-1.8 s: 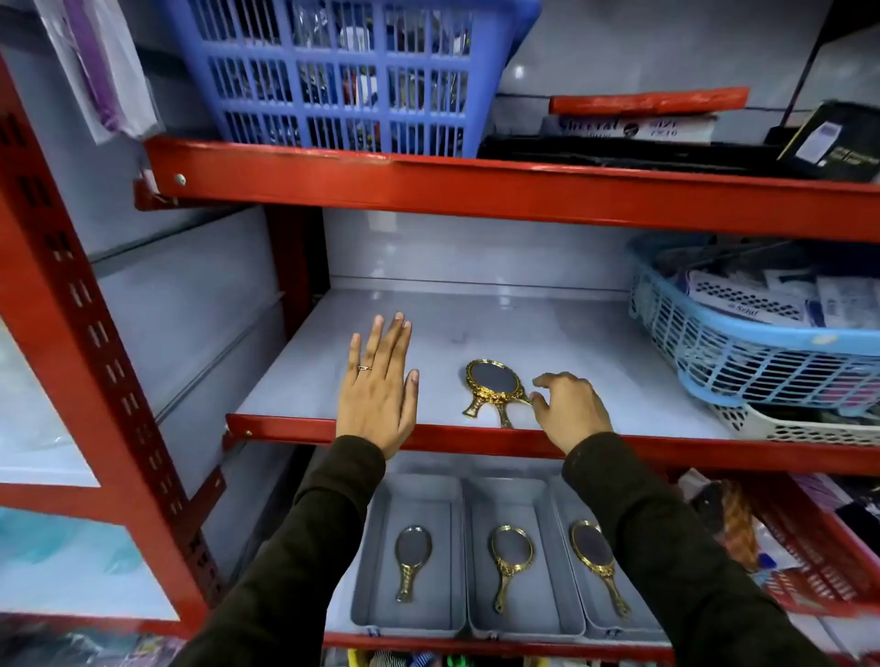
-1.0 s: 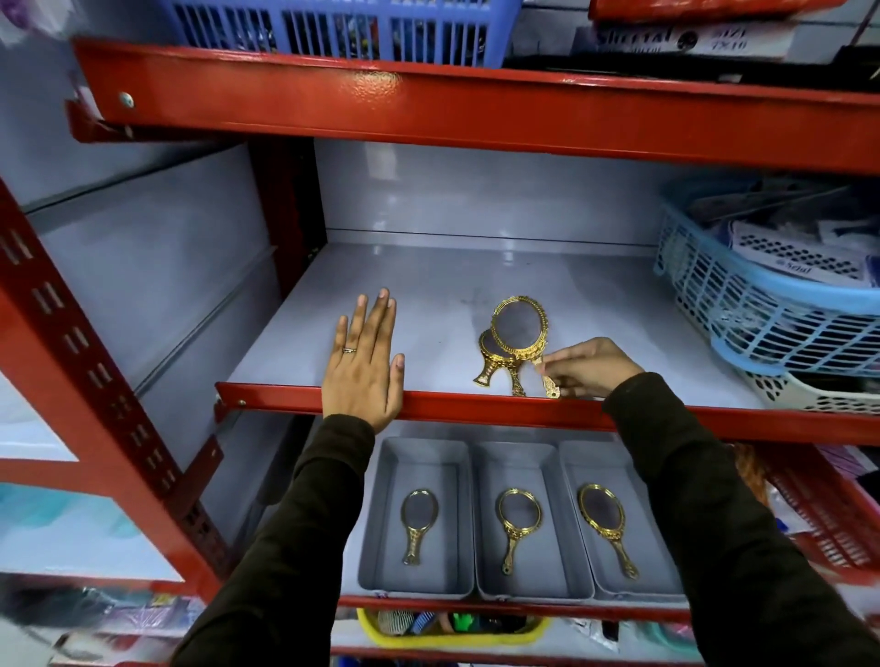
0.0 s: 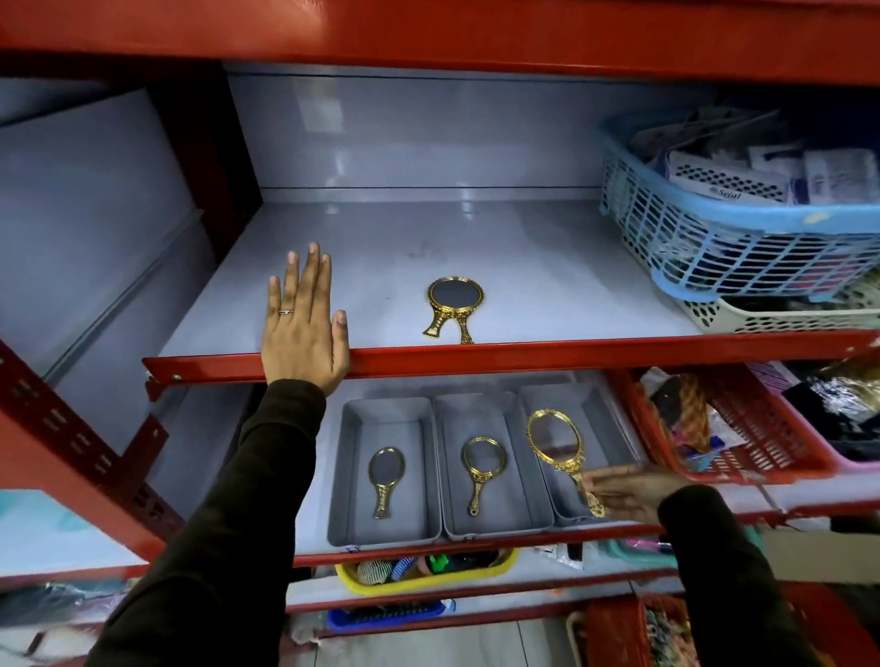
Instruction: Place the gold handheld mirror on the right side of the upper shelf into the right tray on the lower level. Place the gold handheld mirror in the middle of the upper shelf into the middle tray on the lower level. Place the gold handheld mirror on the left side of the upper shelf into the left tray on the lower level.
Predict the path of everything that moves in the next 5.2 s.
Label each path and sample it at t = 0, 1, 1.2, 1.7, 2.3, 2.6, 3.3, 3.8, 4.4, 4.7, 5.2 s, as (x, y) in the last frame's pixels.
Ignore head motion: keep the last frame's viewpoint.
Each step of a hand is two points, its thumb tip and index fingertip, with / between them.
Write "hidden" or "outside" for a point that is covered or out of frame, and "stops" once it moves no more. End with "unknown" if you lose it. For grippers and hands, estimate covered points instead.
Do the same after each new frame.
round gold hand mirror: (457, 303) (457, 303) (457, 303) (456, 300) (471, 356) (479, 449) (485, 468) stops
small gold hand mirror with flared handle: (440, 318) (440, 318) (440, 318) (440, 318) (440, 318) (440, 318) (440, 318) (443, 303) (428, 286) (423, 365) (386, 472)
right hand: (586, 489)/(578, 482) (557, 402)/(559, 392) (489, 327)/(494, 319) (459, 324)/(481, 313) (495, 411)/(486, 401) (483, 482)/(485, 477) (493, 460)/(488, 462) (437, 307)/(465, 305) (428, 313)/(438, 310) (436, 413)/(429, 407) (388, 493)/(393, 490)

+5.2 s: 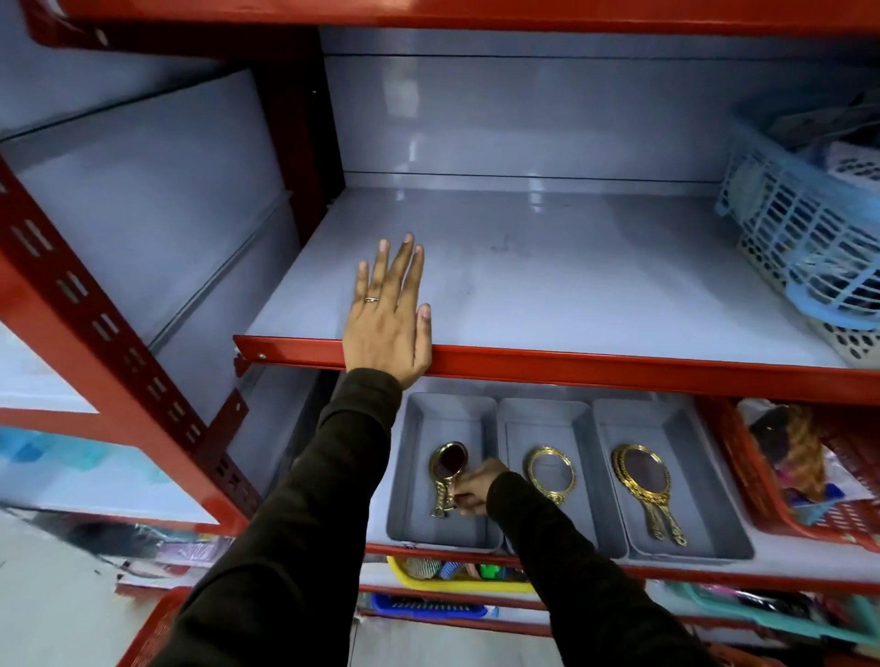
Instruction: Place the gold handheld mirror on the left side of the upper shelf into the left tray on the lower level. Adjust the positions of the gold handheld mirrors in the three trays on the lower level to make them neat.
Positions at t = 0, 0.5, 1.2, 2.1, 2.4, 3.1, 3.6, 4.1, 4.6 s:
left hand: (420, 303)/(409, 246) (419, 307)/(411, 250) (519, 462)/(499, 409) (646, 463)/(649, 487) (640, 462)/(643, 489) (639, 458)/(643, 480) (574, 433)/(589, 441) (525, 454)/(530, 480) (527, 451)/(543, 470)
right hand: (450, 496)/(455, 492) (457, 482)/(468, 487) (603, 467)/(594, 477) (684, 479)/(669, 488) (677, 477)/(663, 481) (677, 471)/(659, 474) (650, 429)/(634, 438) (574, 473)/(566, 478) (576, 461)/(566, 468)

